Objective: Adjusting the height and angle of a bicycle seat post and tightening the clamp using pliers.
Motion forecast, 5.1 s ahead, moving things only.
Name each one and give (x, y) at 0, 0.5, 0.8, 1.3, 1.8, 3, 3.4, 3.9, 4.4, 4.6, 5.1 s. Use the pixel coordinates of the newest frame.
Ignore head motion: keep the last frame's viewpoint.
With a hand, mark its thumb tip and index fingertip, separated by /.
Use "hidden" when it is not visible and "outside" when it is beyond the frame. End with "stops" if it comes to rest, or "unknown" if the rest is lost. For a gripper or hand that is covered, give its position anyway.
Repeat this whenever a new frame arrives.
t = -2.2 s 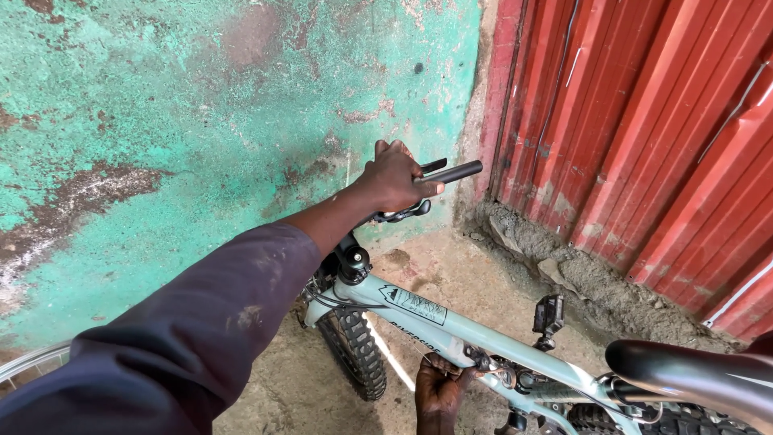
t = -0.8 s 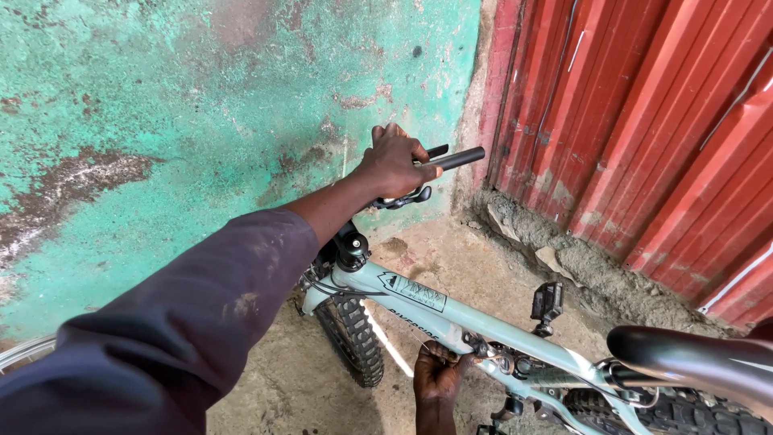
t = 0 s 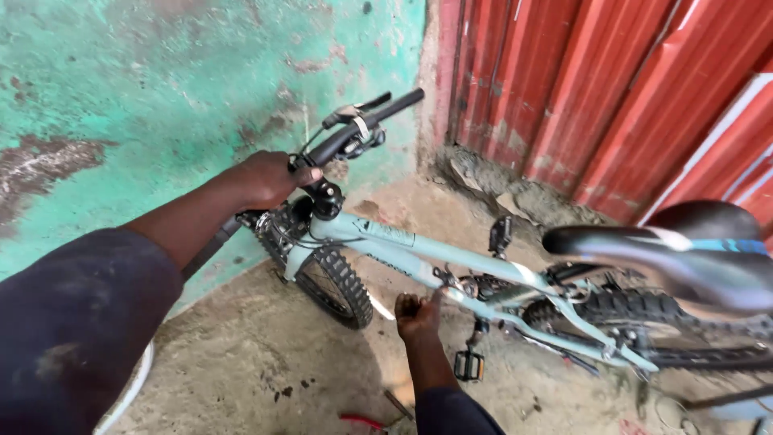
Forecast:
light blue Riverside bicycle: (465, 262) (471, 262) (472, 258) (461, 265) (456, 267) (457, 251) (465, 252) (461, 250) stops
left hand: (317, 164)/(283, 181) (323, 165)/(297, 184) (321, 159)/(298, 184) (320, 162)/(287, 177) (236, 286)/(250, 285) (401, 265)/(391, 264) (400, 263)/(388, 271) (402, 264)/(399, 271) (392, 262)/(386, 266) (390, 260)/(382, 271) (393, 261)/(389, 267)
right hand: (443, 288)/(425, 302) (451, 302)/(449, 303) (538, 291)/(546, 293) (515, 274)/(554, 229) (498, 272)/(531, 236) (496, 265)/(518, 241) stops

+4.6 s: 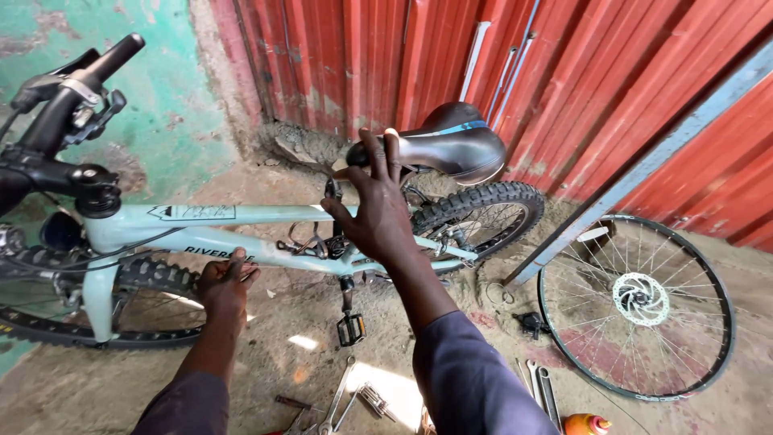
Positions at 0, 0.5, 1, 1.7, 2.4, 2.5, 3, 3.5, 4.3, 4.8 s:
light blue Riverside bicycle: (296, 214) (298, 214) (298, 214) (296, 214) (305, 212) (306, 213) (308, 211) (299, 216) (295, 226) (285, 236)
left hand: (236, 252)/(231, 268) (239, 252)/(239, 260) (243, 257)/(241, 260) (243, 256)/(236, 271) (224, 266)/(222, 265) (221, 270)/(221, 267) (230, 264)/(227, 263) (264, 255)/(253, 274) (271, 264)/(265, 288) (96, 116)/(60, 99)
right hand: (323, 205)/(335, 180) (325, 204)/(337, 180) (325, 203)/(338, 179) (326, 202)/(340, 178) (326, 202)/(340, 179) (326, 201)/(340, 179) (330, 201)/(341, 178) (332, 210)/(343, 182) (338, 213)/(351, 196) (338, 182)/(343, 186)

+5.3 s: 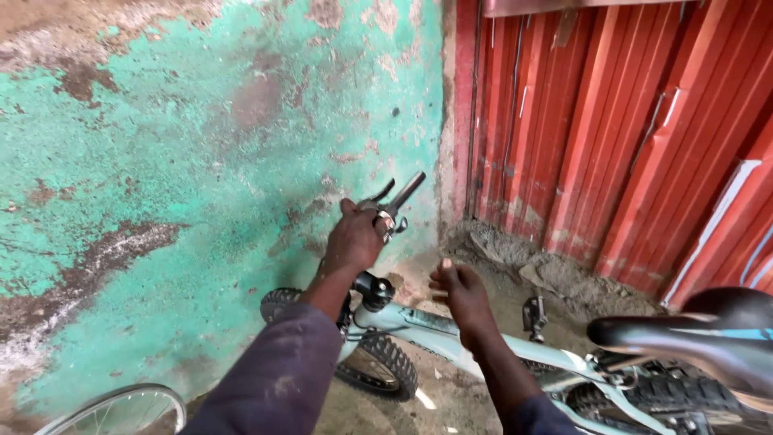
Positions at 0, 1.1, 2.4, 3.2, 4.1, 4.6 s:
light blue Riverside bicycle: (501, 346) (477, 333) (475, 323) (503, 322) (501, 320) (499, 329)
left hand: (384, 215)/(372, 215) (389, 219)/(373, 223) (390, 216)/(375, 220) (386, 206)/(372, 207) (374, 321)/(363, 331) (355, 341)/(345, 324)
right hand: (447, 258)/(439, 267) (396, 189)/(404, 203) (382, 174)/(393, 185) outside (755, 324)/(716, 303) (746, 335)/(719, 319)

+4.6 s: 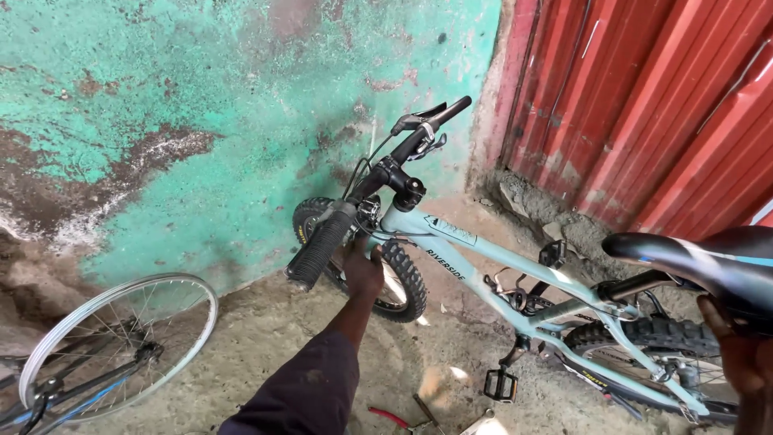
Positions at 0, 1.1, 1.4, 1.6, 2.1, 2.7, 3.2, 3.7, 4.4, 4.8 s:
light blue Riverside bicycle: (513, 260) (471, 242) (477, 245) (478, 244) (471, 246) (473, 250) (462, 250) (466, 250) (470, 249) (473, 250)
left hand: (376, 252)/(369, 236) (398, 247)/(383, 245) (510, 318)/(524, 304) (543, 324)/(563, 293) (554, 306)/(553, 298) (565, 301)/(566, 301) (558, 307)/(557, 307) (564, 306)/(563, 304) stops
right hand: (761, 297)/(738, 281) (678, 256)/(651, 262) (684, 254)/(651, 263) (686, 257)/(654, 263) (690, 259)/(656, 267) (592, 308)/(600, 299) (570, 287)/(572, 306) (592, 286)/(581, 296) (585, 346)/(598, 335) (593, 338)/(596, 322)

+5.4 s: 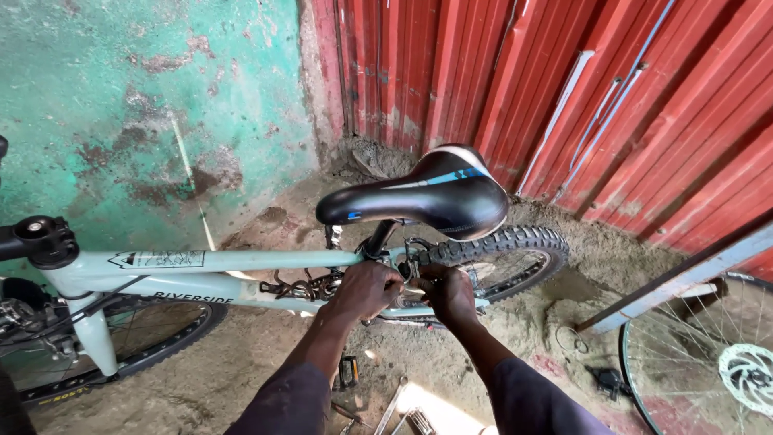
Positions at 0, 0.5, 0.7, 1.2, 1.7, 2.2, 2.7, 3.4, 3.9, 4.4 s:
left hand: (395, 287)/(397, 289) (394, 291)/(397, 295) (392, 288)/(394, 296) (387, 285)/(394, 288) (373, 285)/(393, 274) (380, 277)/(397, 277) (379, 262)/(400, 272) (380, 265)/(401, 270) (400, 272)/(409, 275) (399, 270)/(407, 274)
right hand: (410, 283)/(420, 273) (408, 282)/(416, 272) (409, 281)/(414, 270) (404, 277)/(402, 283) (412, 268)/(405, 275) (410, 272)/(416, 265) (415, 277)/(418, 269) (425, 268)/(425, 265) (417, 275)/(421, 265) (413, 273)/(421, 265)

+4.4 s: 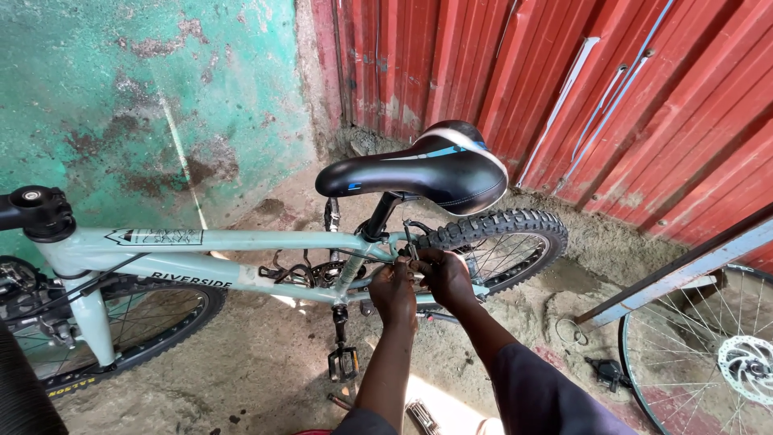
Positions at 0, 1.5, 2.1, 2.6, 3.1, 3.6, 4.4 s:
light blue Riverside bicycle: (284, 240) (283, 241) (285, 213) (286, 224) (292, 220) (300, 226) (302, 230)
left hand: (397, 261)/(405, 265) (390, 256)/(395, 246) (424, 265)/(424, 257) (429, 263)/(433, 260) (432, 269)/(431, 264) (352, 239)/(334, 210) (373, 251)/(347, 221)
right hand: (411, 264)/(419, 256) (420, 272)/(427, 265) (421, 269)/(417, 264) (427, 275)/(431, 272) (441, 279)/(448, 280) (439, 275)/(448, 280) (363, 386)/(370, 382)

